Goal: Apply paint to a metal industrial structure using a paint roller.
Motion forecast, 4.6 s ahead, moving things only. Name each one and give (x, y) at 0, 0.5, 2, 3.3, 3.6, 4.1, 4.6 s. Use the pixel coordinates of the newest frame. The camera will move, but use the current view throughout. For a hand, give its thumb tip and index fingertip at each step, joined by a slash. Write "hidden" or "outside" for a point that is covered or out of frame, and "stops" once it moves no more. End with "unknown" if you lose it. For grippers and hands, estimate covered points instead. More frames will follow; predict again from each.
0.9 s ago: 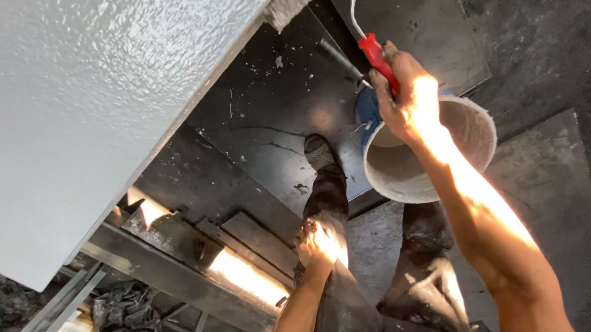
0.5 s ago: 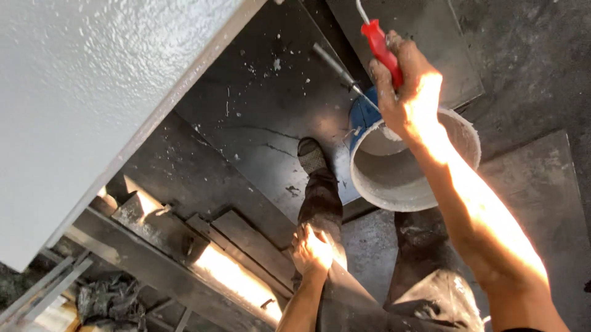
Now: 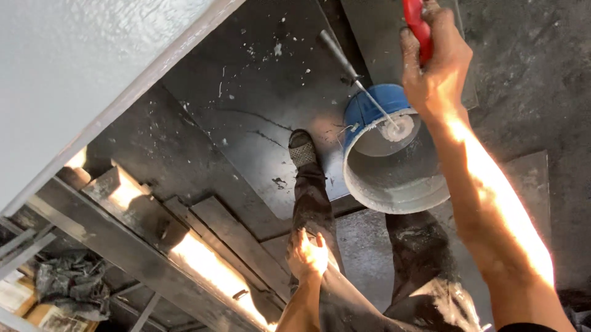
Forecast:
red-handled paint roller: (414, 9) outside (147, 188) (300, 42) (185, 146) (195, 171) (214, 120)
left hand: (318, 237)/(300, 231) (309, 231)/(297, 228) (291, 245)/(285, 241) (306, 231)/(291, 229) (302, 232)/(289, 231) (301, 231)/(287, 229) (293, 233)/(279, 230)
right hand: (411, 35)/(421, 21) (427, 24)/(434, 11) (137, 210)/(154, 203) (312, 72)/(303, 69) (175, 170)/(188, 166) (197, 191)/(206, 173) (222, 130)/(228, 119)

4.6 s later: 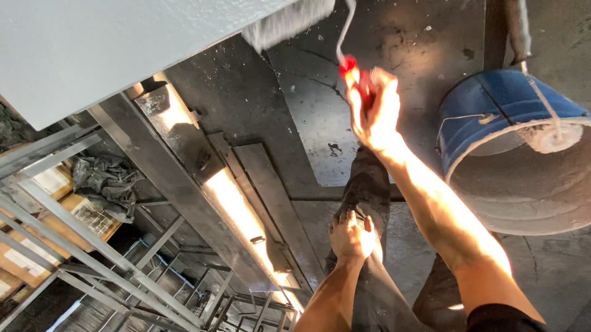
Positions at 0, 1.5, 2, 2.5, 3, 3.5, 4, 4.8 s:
red-handled paint roller: (350, 69) (415, 50) (448, 67) (454, 53) (509, 20) (556, 37) (589, 13) outside
left hand: (368, 218)/(350, 209) (364, 213)/(346, 209) (373, 206)/(356, 201) (377, 207)/(359, 200) (379, 203)/(359, 197) (382, 203)/(363, 211) (384, 203)/(364, 198) (393, 204)/(371, 198)
right hand: (352, 84)/(370, 74) (412, 66)/(423, 58) (445, 85)/(457, 77) (453, 68)/(471, 52) (501, 40)/(524, 24) (546, 60)/(571, 43) (578, 42)/outside outside

